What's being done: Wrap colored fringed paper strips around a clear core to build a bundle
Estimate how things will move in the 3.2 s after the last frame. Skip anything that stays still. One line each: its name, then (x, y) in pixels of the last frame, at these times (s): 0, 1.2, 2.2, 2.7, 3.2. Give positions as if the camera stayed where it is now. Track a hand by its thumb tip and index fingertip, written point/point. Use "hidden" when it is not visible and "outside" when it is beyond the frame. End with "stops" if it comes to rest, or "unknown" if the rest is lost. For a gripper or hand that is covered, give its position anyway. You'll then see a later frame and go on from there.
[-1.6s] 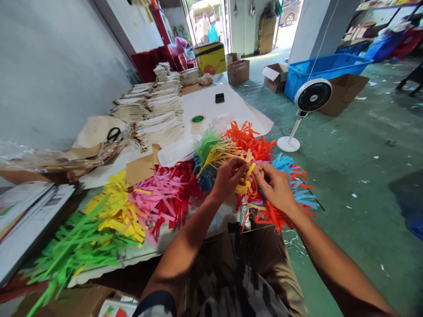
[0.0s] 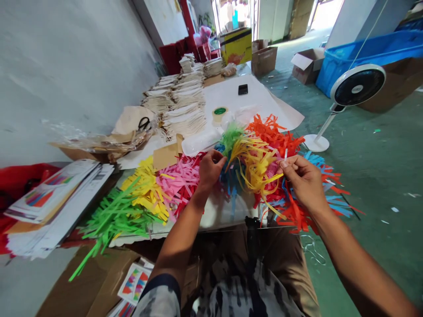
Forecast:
multicolored fringed paper bundle on clear core: (265, 173) (275, 176) (272, 186) stops
light green fringed paper strip: hidden (261, 186) (261, 194) stops
left hand: (227, 157)/(223, 159) (269, 161)/(271, 152) (273, 164)/(268, 165) stops
right hand: (280, 162)/(281, 168) (278, 167)/(279, 169) (273, 171)/(274, 177) (272, 171)/(271, 176) (274, 168)/(275, 176)

